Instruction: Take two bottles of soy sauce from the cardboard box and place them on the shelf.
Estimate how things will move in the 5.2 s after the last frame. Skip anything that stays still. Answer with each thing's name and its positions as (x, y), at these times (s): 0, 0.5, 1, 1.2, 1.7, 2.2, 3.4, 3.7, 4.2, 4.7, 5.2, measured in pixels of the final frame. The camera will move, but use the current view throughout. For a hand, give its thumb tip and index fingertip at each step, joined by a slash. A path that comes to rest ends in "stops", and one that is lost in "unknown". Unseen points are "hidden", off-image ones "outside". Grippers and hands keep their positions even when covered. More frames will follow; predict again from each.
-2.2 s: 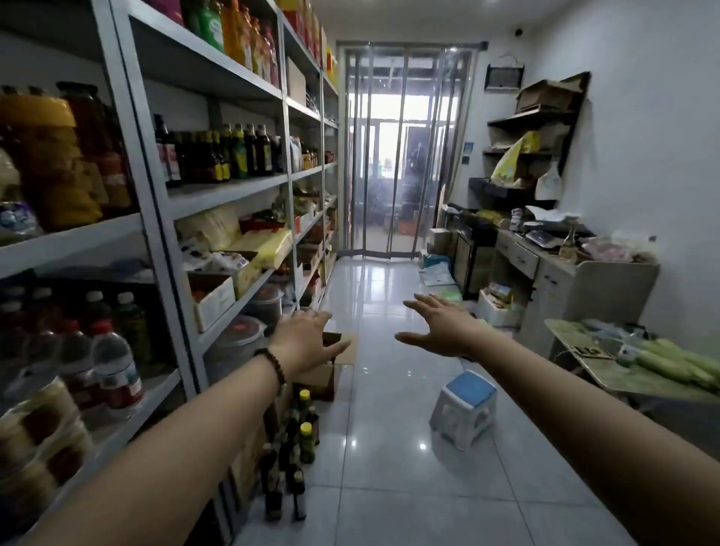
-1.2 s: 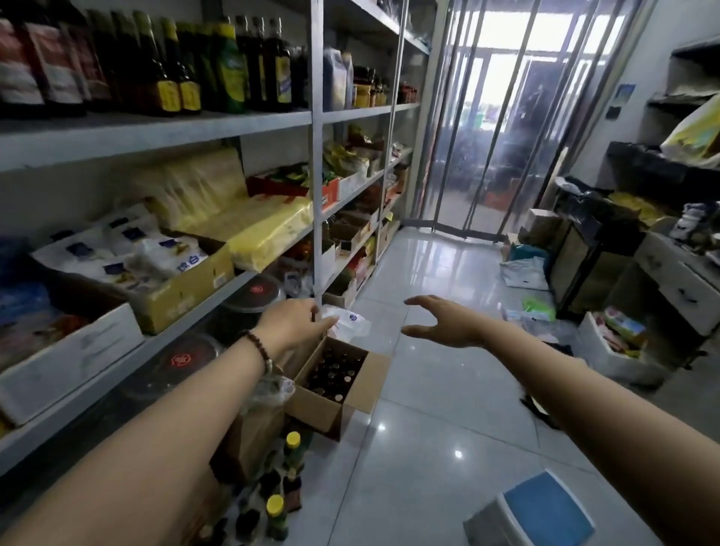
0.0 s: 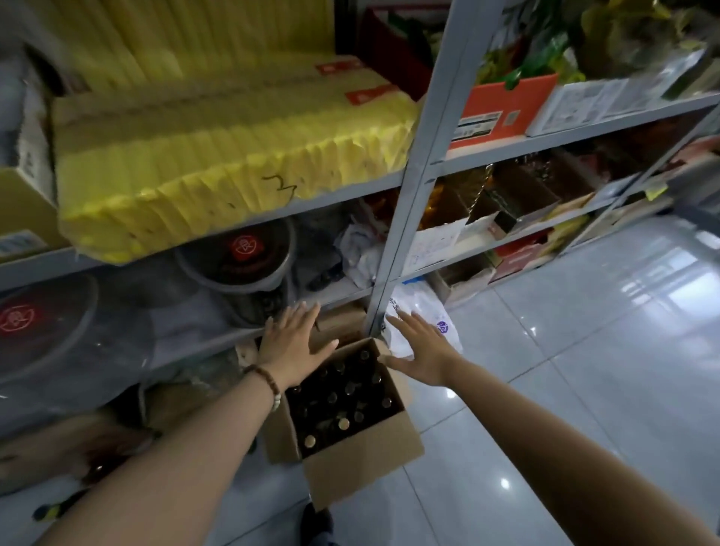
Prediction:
left hand: (336, 336)/(318, 295) (338, 346)/(314, 328) (352, 366)/(340, 350) (353, 369)/(344, 354) (351, 370)/(340, 357) (353, 364)/(346, 360) unknown
right hand: (380, 354)/(388, 309) (375, 355)/(370, 325) (365, 368)/(358, 349) (364, 367)/(358, 350) (362, 363)/(359, 349) (366, 358)/(362, 347) unknown

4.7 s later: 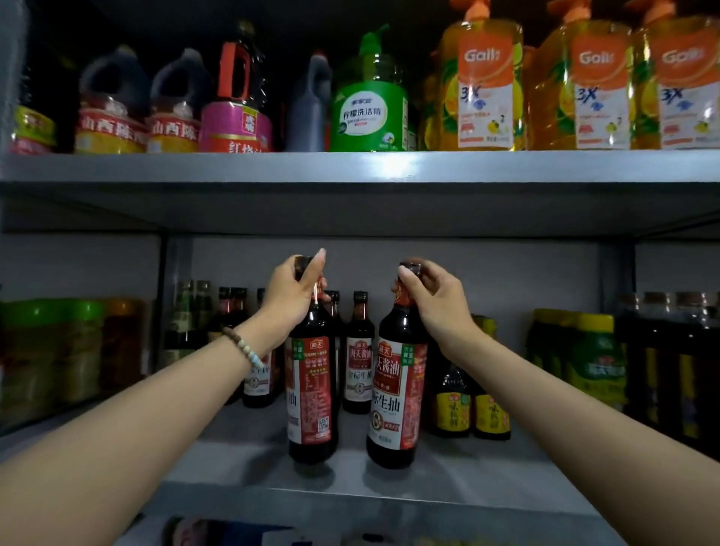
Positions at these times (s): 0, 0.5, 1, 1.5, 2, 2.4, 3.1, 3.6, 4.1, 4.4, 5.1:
dark soy sauce bottle with red and white label: (312, 369) (301, 388) (304, 390) (307, 389) (307, 386) (307, 369) (322, 362) stops
dark soy sauce bottle with red and white label: (398, 374) (381, 397) (378, 397) (377, 394) (371, 390) (365, 373) (360, 364) stops
left hand: (323, 247)/(322, 272) (317, 275)/(315, 295) (327, 282)/(326, 298) (320, 416)/(317, 380) (319, 420)/(314, 377) (324, 395)/(310, 365) (339, 386)/(316, 358) (339, 385)/(318, 357) (337, 382)/(316, 352) (327, 390)/(307, 358) outside
right hand: (400, 269)/(397, 265) (376, 296)/(375, 289) (372, 297)/(373, 288) (350, 400)/(390, 363) (351, 421)/(377, 374) (350, 399)/(368, 371) (346, 389)/(359, 367) (348, 390)/(359, 368) (349, 394)/(368, 372) (392, 399)/(407, 382) outside

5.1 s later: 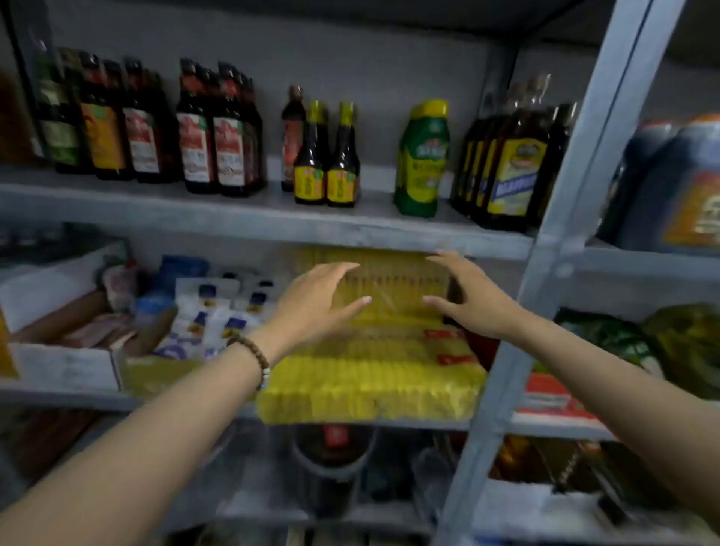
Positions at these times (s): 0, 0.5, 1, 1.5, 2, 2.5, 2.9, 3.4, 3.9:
dark soy sauce bottle with red and white label: hidden hidden outside outside outside outside outside outside (458, 539)
left hand: (371, 294)/(357, 260) (407, 483)/(396, 450) outside outside outside outside outside outside (423, 501)/(412, 498)
right hand: (421, 295)/(425, 253) (463, 511)/(462, 465) outside outside outside outside outside outside (460, 491)/(461, 489)

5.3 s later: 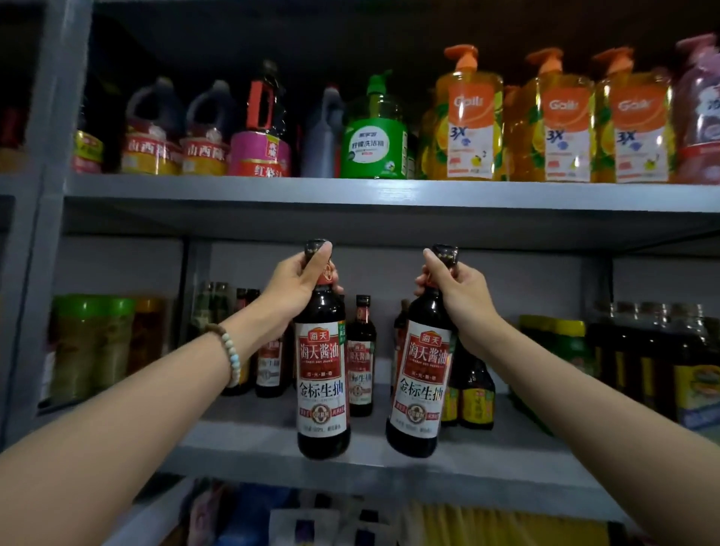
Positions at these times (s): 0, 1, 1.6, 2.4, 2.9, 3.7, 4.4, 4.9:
dark soy sauce bottle with red and white label: (322, 360) (307, 378) (308, 380) (313, 373) (321, 367) stops
dark soy sauce bottle with red and white label: (423, 360) (367, 383) (367, 385) (365, 376) (359, 369) stops
left hand: (332, 241)/(336, 268) (322, 292)/(326, 307) (329, 345)/(309, 323) (327, 400)/(318, 366) (334, 391)/(317, 355) (336, 388)/(318, 356) (338, 382)/(324, 357) outside/(514, 519)
right hand: (425, 253)/(419, 271) (360, 302)/(358, 314) (365, 337)/(370, 329) (354, 400)/(370, 375) (344, 391)/(368, 373) (345, 389)/(368, 372) (406, 389)/(415, 379) (621, 544)/(599, 505)

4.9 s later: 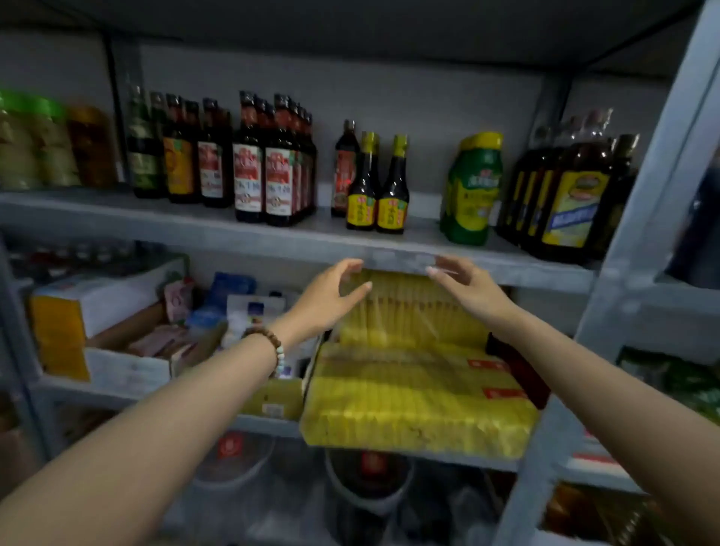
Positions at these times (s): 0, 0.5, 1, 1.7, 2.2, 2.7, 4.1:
left hand: (370, 282)/(363, 260) (433, 521)/(418, 489) outside outside outside outside (396, 539)/(387, 531)
right hand: (427, 268)/(432, 254) (503, 525)/(505, 502) outside outside outside outside (465, 542)/(459, 537)

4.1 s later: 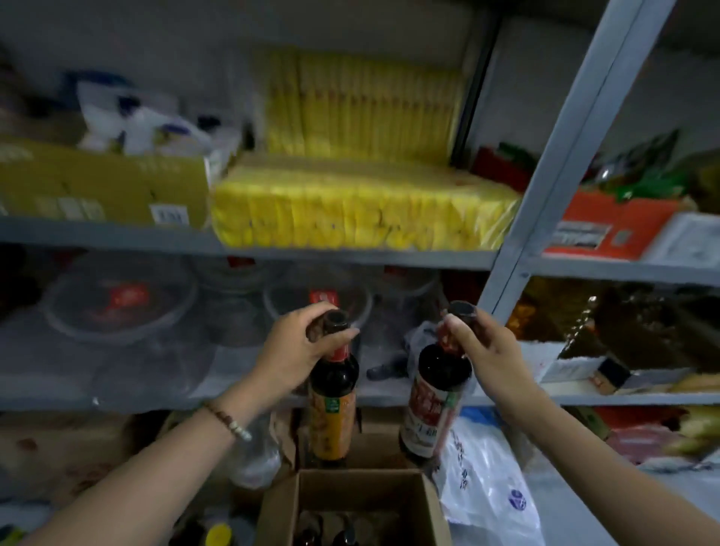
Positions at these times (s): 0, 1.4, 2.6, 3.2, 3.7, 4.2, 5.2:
dark soy sauce bottle with yellow label: (332, 394) hidden outside outside outside outside outside
dark soy sauce bottle with red and white label: (435, 392) hidden outside outside outside outside outside

